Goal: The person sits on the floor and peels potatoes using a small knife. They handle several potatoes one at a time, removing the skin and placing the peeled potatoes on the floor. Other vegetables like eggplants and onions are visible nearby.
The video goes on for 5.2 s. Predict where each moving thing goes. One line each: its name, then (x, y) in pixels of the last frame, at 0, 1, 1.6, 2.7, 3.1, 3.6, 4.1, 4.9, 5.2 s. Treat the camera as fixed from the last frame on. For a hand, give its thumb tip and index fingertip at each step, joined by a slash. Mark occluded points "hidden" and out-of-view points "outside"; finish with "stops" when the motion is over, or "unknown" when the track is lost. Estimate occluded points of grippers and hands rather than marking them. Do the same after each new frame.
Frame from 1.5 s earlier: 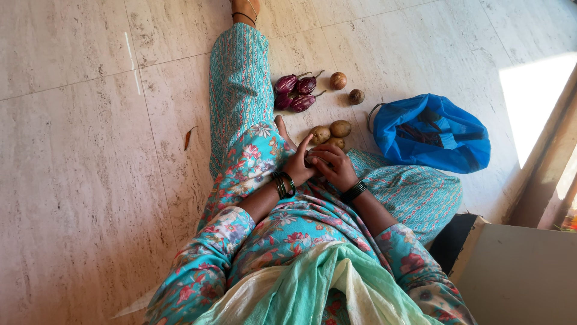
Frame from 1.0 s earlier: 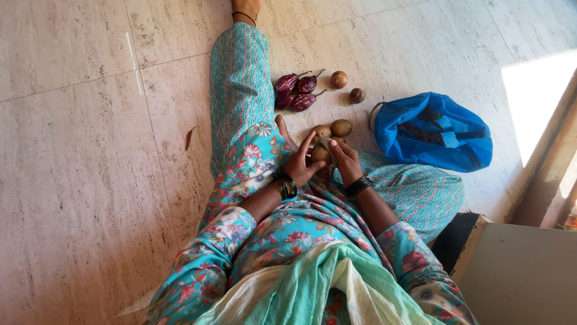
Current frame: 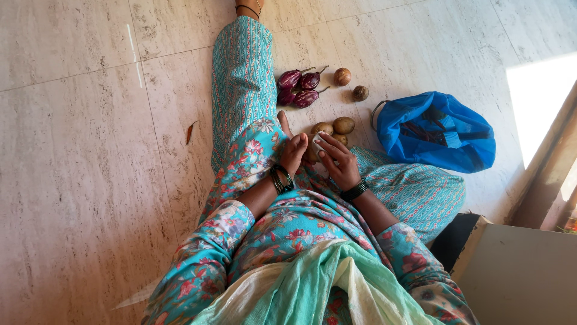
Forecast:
small white wiping cloth: (318, 142) (328, 151) (324, 153) (323, 152) (329, 163) (321, 143) (316, 140) (327, 157) (328, 152)
left hand: (304, 137)/(313, 143) (327, 164)/(316, 131) (313, 145)/(303, 133) (311, 143)/(303, 137) (322, 158)/(316, 144) (318, 149)/(315, 144) (303, 136)/(311, 138) (322, 154)/(323, 145) (312, 145)/(317, 139)
right hand: (321, 153)/(317, 141) (333, 143)/(327, 140) (328, 149)/(326, 139) (330, 147)/(327, 137) (326, 150)/(324, 139) (323, 151)/(318, 139) (318, 157)/(313, 145) (332, 144)/(326, 141) (335, 142)/(330, 138)

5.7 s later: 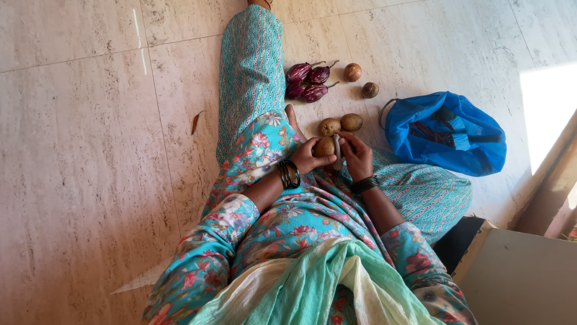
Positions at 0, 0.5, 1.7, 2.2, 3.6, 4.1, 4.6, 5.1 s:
brown potato: (325, 148) (325, 145) (327, 144) (315, 134) (326, 148) (318, 138) (324, 144) (313, 132)
small white wiping cloth: (337, 151) (337, 153) (337, 153) (323, 141) (336, 144) (331, 149) (334, 146) (328, 144)
left hand: (333, 157)/(326, 141) (330, 150)/(325, 138) (328, 149)/(327, 133) (314, 133)/(317, 125) (328, 149)/(327, 138) (316, 135)/(318, 130) (323, 140)/(327, 140) (314, 132)/(313, 124)
right hand: (342, 139)/(339, 134) (338, 140)/(334, 135) (339, 141)/(336, 134) (325, 151)/(322, 140) (339, 143)/(334, 134) (335, 145)/(333, 136) stops

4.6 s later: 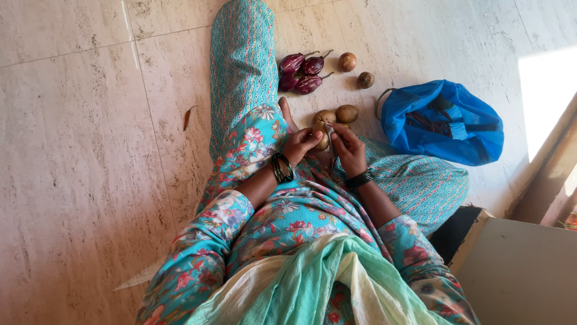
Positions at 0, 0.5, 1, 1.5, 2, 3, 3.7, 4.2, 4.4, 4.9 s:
brown potato: (320, 136) (308, 125) (324, 134) (365, 120) stops
small white wiping cloth: (330, 139) (323, 137) hidden hidden hidden (462, 94) hidden hidden hidden hidden
blue fabric bag: (441, 122) (441, 122) (441, 122) (441, 122) (441, 122) (460, 111) (450, 105) (454, 111) (451, 116) (450, 112)
left hand: (319, 133)/(323, 132) (309, 125)/(308, 116) (316, 131)/(318, 118) (317, 132)/(317, 125) (317, 132)/(317, 127) (323, 135)/(320, 126) (325, 139)/(321, 129) (323, 137)/(319, 127) (321, 136)/(317, 128) (315, 124)/(324, 123)
right hand: (333, 136)/(331, 125) (329, 136)/(329, 127) (318, 146)/(328, 119) (360, 126)/(378, 113) (426, 107)/(427, 105) (499, 79)/(477, 76) (430, 76)/(443, 64) (432, 81)/(458, 78) (431, 109)/(438, 97) (339, 129)/(351, 110)

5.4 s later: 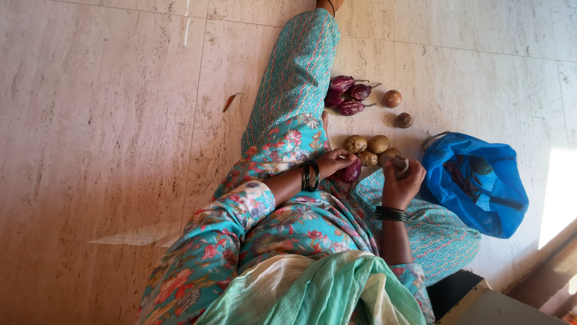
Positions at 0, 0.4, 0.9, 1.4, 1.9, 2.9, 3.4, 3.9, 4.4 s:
small white wiping cloth: (397, 165) (350, 153) (362, 157) (375, 156) (385, 166) (392, 175) (390, 184) (383, 205) (375, 211)
small purple eggplant: (349, 169) (342, 158) (349, 159) (365, 160) (372, 174) (384, 172) (382, 183) (376, 199) (369, 205)
left hand: (351, 154)/(354, 156) (345, 146)/(349, 147) (351, 156)/(352, 146) (360, 155)/(367, 147) (365, 165)/(372, 159) (360, 161)/(366, 147) (312, 95)/(301, 77) (302, 96)/(286, 70) (312, 86)/(283, 61)
right hand: (387, 161)/(404, 159) (351, 162)/(352, 149) (365, 161)/(365, 149) (376, 168)/(376, 154) (388, 173)/(388, 161) (371, 180)/(397, 156) (373, 190)/(392, 165) (365, 209)/(385, 184) (356, 216)/(377, 192)

